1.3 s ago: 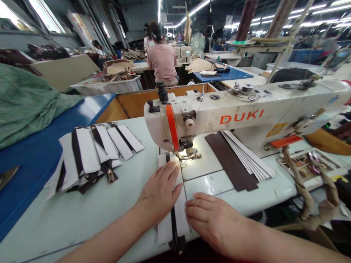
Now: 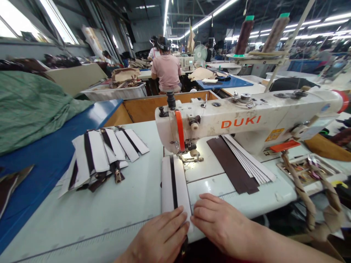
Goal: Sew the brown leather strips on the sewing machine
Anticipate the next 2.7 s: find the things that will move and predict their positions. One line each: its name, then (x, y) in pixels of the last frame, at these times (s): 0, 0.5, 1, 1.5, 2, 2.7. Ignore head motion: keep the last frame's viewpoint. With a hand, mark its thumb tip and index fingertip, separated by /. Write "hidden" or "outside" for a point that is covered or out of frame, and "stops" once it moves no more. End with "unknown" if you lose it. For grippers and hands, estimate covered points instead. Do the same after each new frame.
zipper panel with two white-backed strips: (174, 191) (174, 190) (173, 173) (176, 159) (170, 156) (162, 183)
left hand: (178, 237)/(191, 229) (178, 234)/(188, 227) (176, 196)/(184, 193) (175, 170)/(180, 166) (171, 171)/(177, 168) (156, 186)/(153, 188)
right hand: (200, 228)/(191, 227) (195, 228)/(194, 229) (189, 192)/(190, 195) (185, 171)/(183, 170) (186, 175)/(182, 175) (178, 210)/(167, 208)

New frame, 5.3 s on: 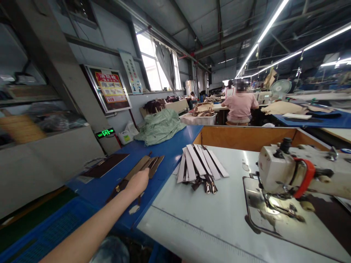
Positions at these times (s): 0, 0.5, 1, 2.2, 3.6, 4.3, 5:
zipper panel with brown leather strips: (140, 172) (243, 219) (281, 229) hidden (272, 234) (270, 232) (275, 234)
white-backed leather strip: hidden hidden hidden outside (273, 246) (256, 235) (247, 231)
left hand: (153, 174)/(151, 168) (206, 237)/(224, 220) outside/(265, 234) unknown

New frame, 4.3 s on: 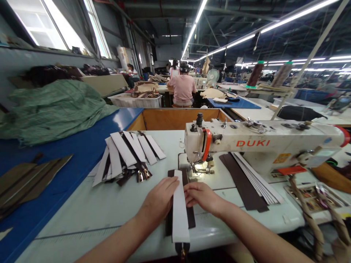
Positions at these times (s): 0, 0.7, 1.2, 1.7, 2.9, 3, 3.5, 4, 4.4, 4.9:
zipper panel with brown leather strips: (180, 206) (183, 206) (182, 207) (185, 218) (185, 210) (185, 210) (184, 209) (185, 210) (183, 213) (182, 219)
white-backed leather strip: (180, 207) (173, 207) (175, 209) (188, 219) (188, 209) (188, 208) (187, 208) (189, 209) (190, 214) (190, 219)
left hand: (174, 191)/(181, 185) (171, 189)/(180, 184) (171, 190)/(182, 182) (184, 198)/(190, 190) (184, 198)/(193, 188) (183, 197)/(192, 187) (183, 197)/(192, 187) (184, 196)/(192, 187) stops
right hand: (182, 194)/(179, 197) (194, 230)/(187, 212) (186, 202)/(180, 192) (190, 229)/(184, 209) (190, 223)/(183, 211) (190, 223)/(183, 210) (185, 226)/(183, 212) (186, 224)/(183, 210) (192, 219)/(186, 208) (192, 203)/(193, 206)

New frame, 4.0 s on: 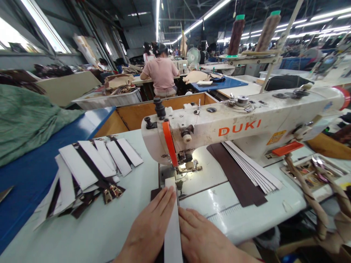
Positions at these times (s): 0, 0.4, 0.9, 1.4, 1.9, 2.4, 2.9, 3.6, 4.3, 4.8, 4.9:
zipper panel with brown leather strips: (167, 230) (166, 236) (164, 245) (167, 231) (170, 215) (171, 213) (171, 214) (171, 210) stops
white-backed leather strip: (173, 226) (174, 233) (175, 241) (177, 228) (180, 214) (181, 212) (181, 212) (181, 207) stops
left hand: (164, 213)/(176, 196) (162, 211)/(177, 196) (165, 209)/(177, 195) (170, 201)/(179, 189) (172, 188)/(181, 179) (173, 187)/(182, 177) (178, 221)/(186, 204) outside/(191, 259) stops
right hand: (170, 249)/(167, 228) (176, 241)/(168, 227) (175, 221)/(178, 222) (176, 208)/(182, 213) (178, 198)/(182, 200) (179, 195)/(181, 196) (192, 213)/(183, 205) (205, 255)/(196, 250) stops

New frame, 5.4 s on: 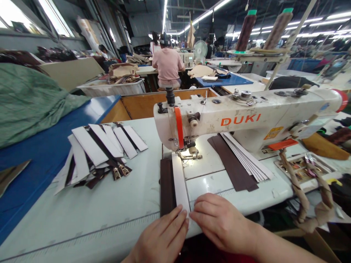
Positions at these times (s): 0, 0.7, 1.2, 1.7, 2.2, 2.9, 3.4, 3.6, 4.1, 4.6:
zipper panel with brown leather strips: (172, 189) (171, 188) (171, 174) (171, 157) (172, 151) (156, 184) (144, 235) (143, 240) (154, 216) (165, 194)
white-backed leather strip: (180, 187) (180, 186) (179, 173) (177, 157) (178, 151) (163, 181) (125, 239) (124, 244) (142, 225) (156, 196)
left hand: (177, 235)/(190, 226) (176, 232)/(187, 225) (174, 206)/(185, 201) (174, 173)/(181, 171) (173, 160)/(178, 157) (156, 201)/(176, 191) (154, 204)/(159, 198) (144, 220)/(151, 201) (154, 171)/(150, 166) (163, 147)/(163, 147)
right hand: (200, 224)/(189, 221) (195, 222)/(192, 226) (190, 200)/(190, 202) (184, 170)/(183, 172) (185, 167)/(185, 171) (186, 182)/(182, 182) (205, 213)/(196, 205) (153, 225)/(147, 220) (159, 217)/(150, 212) (180, 179)/(186, 176)

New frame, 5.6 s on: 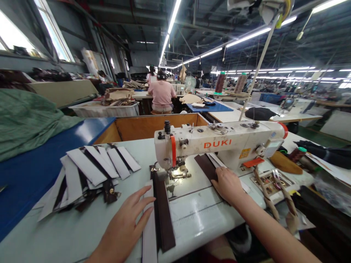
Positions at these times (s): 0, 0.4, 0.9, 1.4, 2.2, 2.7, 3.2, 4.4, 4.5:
zipper panel with brown leather strips: (157, 212) (155, 217) (154, 221) (158, 216) (158, 215) (161, 221) (161, 216) stops
white-backed leather strip: (149, 221) (147, 228) (144, 235) (146, 231) (147, 228) (151, 226) (153, 219) stops
white-backed leather strip: (222, 172) (218, 179) (159, 230) (159, 229) (157, 225) (163, 225) (164, 220) (164, 217) (164, 217)
left hand: (150, 208)/(154, 202) (144, 228)/(154, 213) (160, 231)/(162, 234) (148, 206)/(159, 194) (152, 203)/(164, 191) (158, 208)/(169, 197) (159, 208)/(170, 195) stops
right hand: (215, 180)/(216, 177) (211, 178)/(209, 174) (167, 222)/(172, 236) (161, 203)/(165, 213) (165, 224)/(161, 214) (168, 236)/(163, 219) (166, 235)/(163, 220) stops

